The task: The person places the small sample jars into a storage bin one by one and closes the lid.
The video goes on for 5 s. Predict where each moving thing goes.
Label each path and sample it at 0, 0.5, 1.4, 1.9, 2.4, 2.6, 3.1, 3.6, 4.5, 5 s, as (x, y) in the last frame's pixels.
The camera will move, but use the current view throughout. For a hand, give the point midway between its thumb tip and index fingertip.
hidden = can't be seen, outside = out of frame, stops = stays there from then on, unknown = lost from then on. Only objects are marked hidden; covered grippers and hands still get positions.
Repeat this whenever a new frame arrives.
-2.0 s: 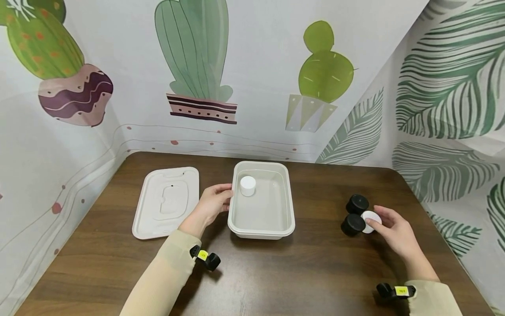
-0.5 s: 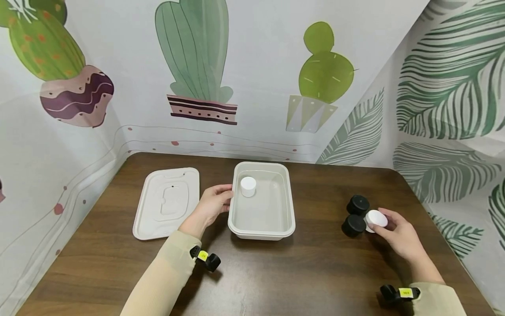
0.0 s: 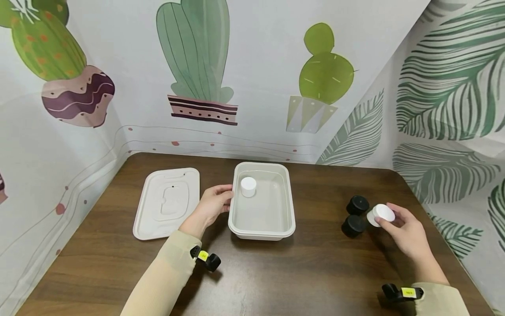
small white jar: (381, 215) (380, 212) (372, 207) (366, 202) (358, 199) (356, 198) (352, 196) (346, 195) (336, 193) (330, 193)
right hand: (385, 213) (384, 210) (377, 205) (369, 200) (361, 197) (359, 196) (355, 195) (349, 194) (338, 192) (332, 191)

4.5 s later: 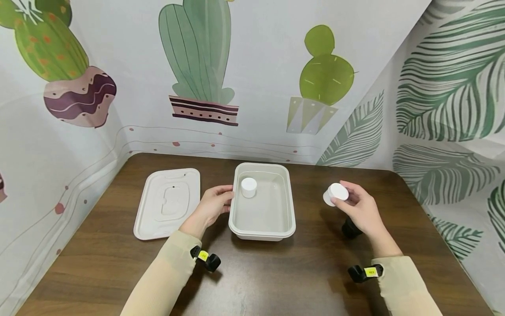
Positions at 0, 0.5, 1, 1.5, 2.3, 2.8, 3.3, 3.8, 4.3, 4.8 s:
small white jar: (336, 194) (330, 193) (323, 191) (315, 190) (305, 187) (299, 185) (292, 184) (287, 183) (282, 182) (278, 180)
right hand: (338, 193) (332, 191) (325, 189) (318, 188) (307, 186) (300, 183) (292, 182) (287, 181) (282, 180) (277, 179)

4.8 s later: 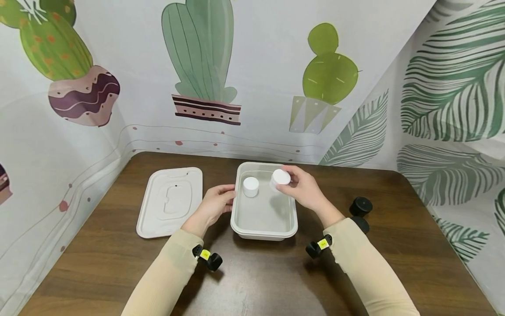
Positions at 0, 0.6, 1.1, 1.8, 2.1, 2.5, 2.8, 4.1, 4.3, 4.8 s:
small white jar: (280, 180) (276, 179) (272, 180) (271, 181) (270, 181) (270, 182) (270, 182) (268, 186) stops
right hand: (280, 178) (276, 177) (272, 178) (271, 179) (270, 179) (269, 180) (269, 181) (266, 184) (266, 187) (268, 190)

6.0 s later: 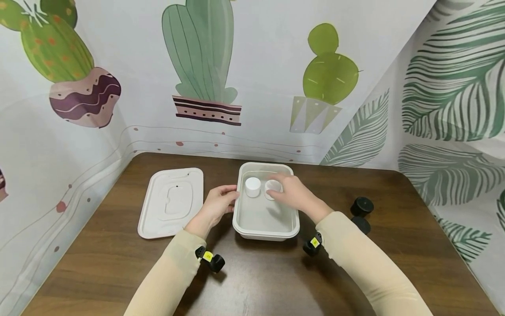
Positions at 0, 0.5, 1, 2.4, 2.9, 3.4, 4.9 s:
right hand: (269, 184) (277, 183) (282, 184) (304, 190) (310, 194) (316, 196) (337, 200)

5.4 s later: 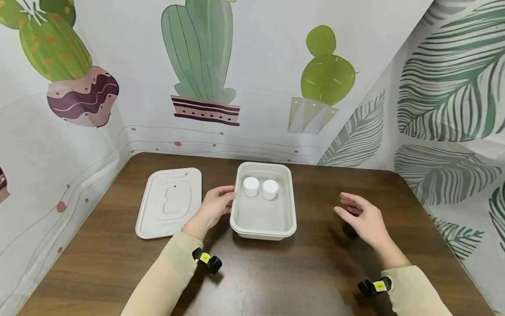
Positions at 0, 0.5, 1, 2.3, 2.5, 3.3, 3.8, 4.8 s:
right hand: (340, 202) (346, 204) (354, 203) (366, 210) (368, 211) (366, 218) (363, 219) (357, 223)

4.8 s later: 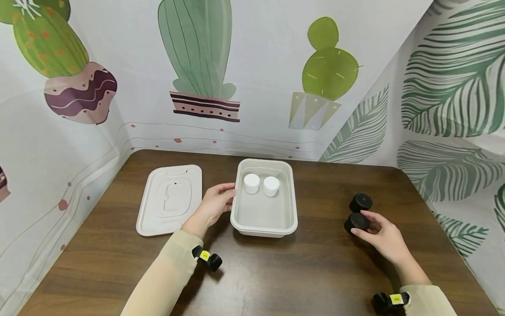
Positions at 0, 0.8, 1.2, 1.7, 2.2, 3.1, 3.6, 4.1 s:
small black jar: (357, 224) (356, 222) (357, 221) (355, 219) (354, 217) (347, 211) (342, 207) (338, 204)
right hand: (359, 221) (359, 220) (359, 219) (358, 217) (357, 214) (349, 208) (344, 205) (340, 201)

